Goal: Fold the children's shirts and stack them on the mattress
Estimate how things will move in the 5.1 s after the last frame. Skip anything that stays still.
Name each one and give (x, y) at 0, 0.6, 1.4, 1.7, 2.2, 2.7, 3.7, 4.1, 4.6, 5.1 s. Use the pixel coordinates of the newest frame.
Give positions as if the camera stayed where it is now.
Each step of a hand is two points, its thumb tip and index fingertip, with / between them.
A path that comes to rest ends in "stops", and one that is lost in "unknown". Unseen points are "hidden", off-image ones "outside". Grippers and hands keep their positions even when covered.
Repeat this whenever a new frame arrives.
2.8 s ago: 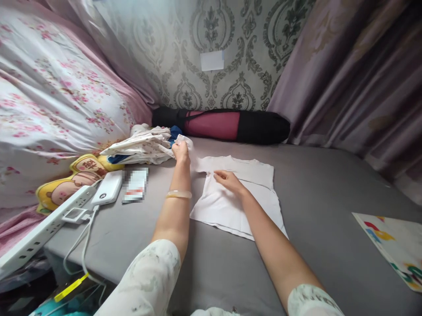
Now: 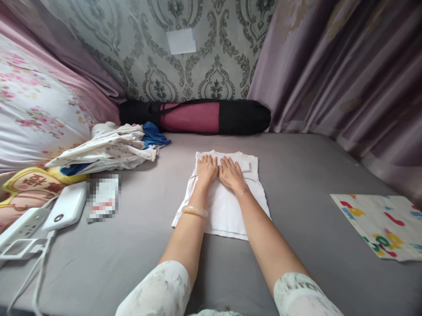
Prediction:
left hand: (215, 160)/(212, 157) (216, 162)/(205, 156) (213, 164)/(206, 157) (213, 164)/(206, 157) (215, 164)/(216, 157) (222, 163)/(218, 155) (206, 217)/(211, 198) (182, 231)/(189, 221) (174, 226)/(183, 225) (175, 225)/(182, 228)
right hand: (220, 167)/(220, 159) (236, 164)/(242, 158) (237, 165)/(242, 159) (236, 165)/(242, 159) (238, 159)/(238, 158) (232, 163)/(236, 155) (241, 223)/(234, 204) (270, 243)/(258, 226) (281, 245)/(268, 239) (276, 239)/(270, 240)

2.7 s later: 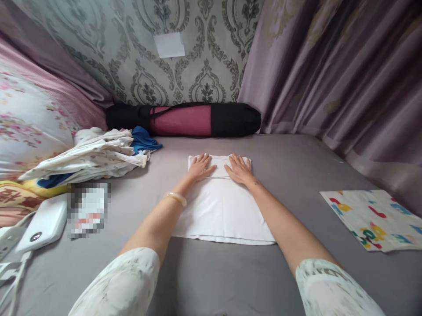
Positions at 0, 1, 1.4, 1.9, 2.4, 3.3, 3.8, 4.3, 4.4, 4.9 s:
white long-sleeved children's shirt: (221, 196) (221, 196) (221, 196) (219, 198) (220, 197) (220, 180) (221, 173) stops
left hand: (215, 166)/(212, 158) (201, 223)/(205, 203) (176, 240)/(183, 228) (168, 235)/(178, 233) (169, 234)/(176, 237) (181, 173)/(183, 175) (188, 160)/(189, 160) (190, 156)/(190, 156) stops
right hand: (226, 166)/(229, 157) (236, 226)/(229, 207) (265, 245)/(254, 228) (277, 246)/(264, 241) (271, 240)/(266, 242) (263, 179)/(258, 177) (254, 164)/(253, 161) (250, 159)/(249, 157) stops

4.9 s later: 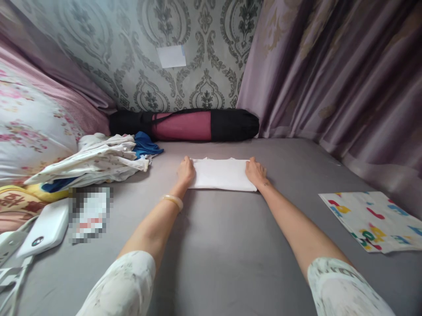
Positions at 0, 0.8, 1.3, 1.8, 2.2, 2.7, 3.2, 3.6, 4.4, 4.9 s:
left hand: (191, 161)/(190, 162) (216, 166)/(215, 160) (215, 169)/(213, 163) (208, 167)/(200, 162) (206, 168)/(199, 163) (201, 168)/(194, 162) (221, 174)/(214, 166) (221, 173)/(214, 165) (208, 166)/(200, 161) (211, 168)/(204, 163)
right hand: (249, 163)/(250, 163) (220, 168)/(218, 161) (218, 173)/(215, 165) (225, 170)/(226, 163) (233, 169)/(238, 162) (237, 168)/(244, 162) (223, 173)/(224, 165) (225, 172)/(226, 164) (233, 167)/(236, 160) (229, 169)/(231, 162)

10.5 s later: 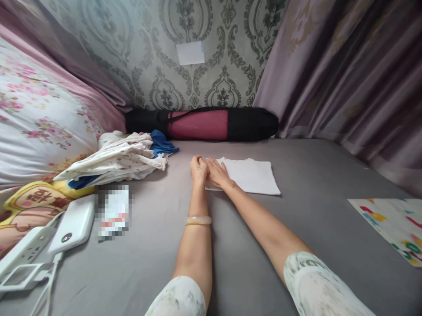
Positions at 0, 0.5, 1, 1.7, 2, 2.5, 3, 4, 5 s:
white long-sleeved children's shirt: (239, 176) (237, 175) (237, 175) (237, 176) (238, 175) (245, 154) (244, 184) (239, 191) (239, 191)
left hand: (200, 159)/(202, 157) (228, 167)/(225, 163) (225, 165)/(223, 161) (210, 165)/(215, 163) (210, 163)/(215, 162) (213, 139)/(215, 136) (209, 187)/(214, 186) (234, 183)/(235, 177) (234, 181)/(234, 173)
right hand: (206, 169)/(206, 160) (243, 169)/(243, 162) (250, 165)/(250, 159) (259, 162)/(253, 161) (259, 162)/(256, 161) (275, 144)/(272, 140) (282, 191)/(271, 190) (242, 187)/(237, 175) (242, 186)/(235, 174)

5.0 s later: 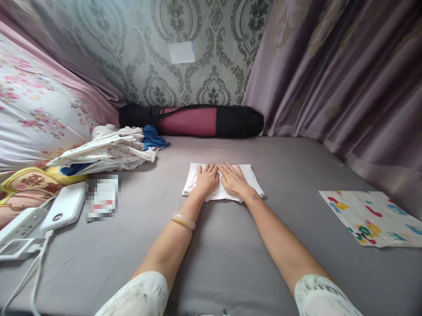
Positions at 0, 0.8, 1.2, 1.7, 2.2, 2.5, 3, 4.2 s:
left hand: (218, 173)/(219, 166) (220, 177)/(218, 168) (212, 173)/(207, 167) (208, 172)/(201, 167) (203, 171)/(197, 165) (204, 168)/(198, 162) (205, 169)/(205, 168) (182, 160)/(186, 160)
right hand: (224, 177)/(219, 167) (226, 179)/(223, 169) (232, 176)/(231, 168) (238, 174)/(242, 167) (243, 173)/(246, 166) (236, 172)/(240, 164) (231, 174)/(234, 166) (205, 177)/(207, 168)

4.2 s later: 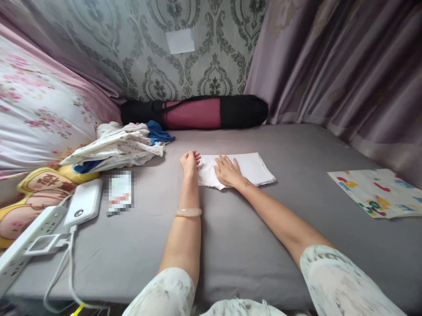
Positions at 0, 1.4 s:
left hand: (192, 152)/(196, 152) (205, 151)/(209, 150)

